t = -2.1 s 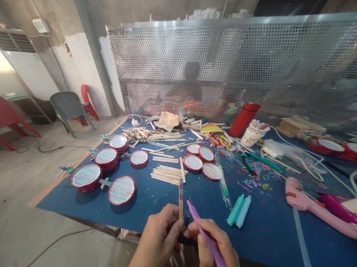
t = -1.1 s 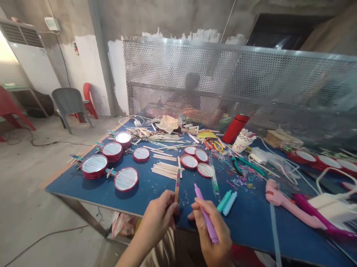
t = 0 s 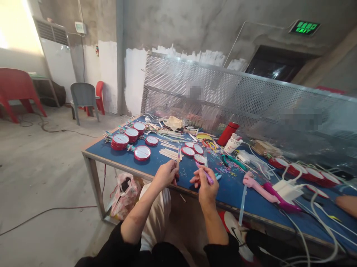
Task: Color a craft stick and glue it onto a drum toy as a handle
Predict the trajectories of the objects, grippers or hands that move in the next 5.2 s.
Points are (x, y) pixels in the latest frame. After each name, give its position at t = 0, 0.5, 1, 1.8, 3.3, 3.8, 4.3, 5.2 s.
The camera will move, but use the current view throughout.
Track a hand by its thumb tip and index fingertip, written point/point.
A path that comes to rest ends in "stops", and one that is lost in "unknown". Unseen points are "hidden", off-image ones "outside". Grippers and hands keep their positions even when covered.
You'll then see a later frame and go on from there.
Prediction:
purple marker: (205, 173) (203, 174) (200, 171) (195, 173) stops
left hand: (177, 169)/(178, 170) (177, 173)/(179, 173) (178, 174)/(179, 176) stops
right hand: (201, 168)/(199, 167) (199, 168)/(199, 168) (200, 166)/(198, 165) (192, 170)/(191, 167) stops

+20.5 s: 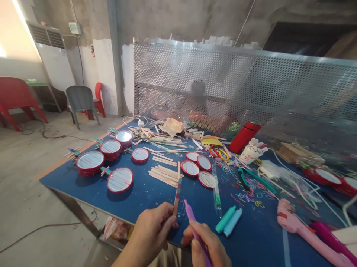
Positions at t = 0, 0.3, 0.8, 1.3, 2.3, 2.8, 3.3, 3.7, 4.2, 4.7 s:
wooden craft stick with colored bands: (177, 199) (178, 201) (177, 202) (178, 202) (174, 200) (174, 207) (177, 210) stops
purple marker: hidden (202, 231) (213, 227) (203, 228) (191, 225) (191, 226) (205, 250) (200, 248) (199, 251) (199, 252)
left hand: (173, 215)/(176, 223) (175, 216)/(176, 223) (176, 219)/(176, 222) (178, 221)/(177, 223) (177, 213)/(170, 219) (177, 214)/(170, 223) (178, 217)/(174, 232) stops

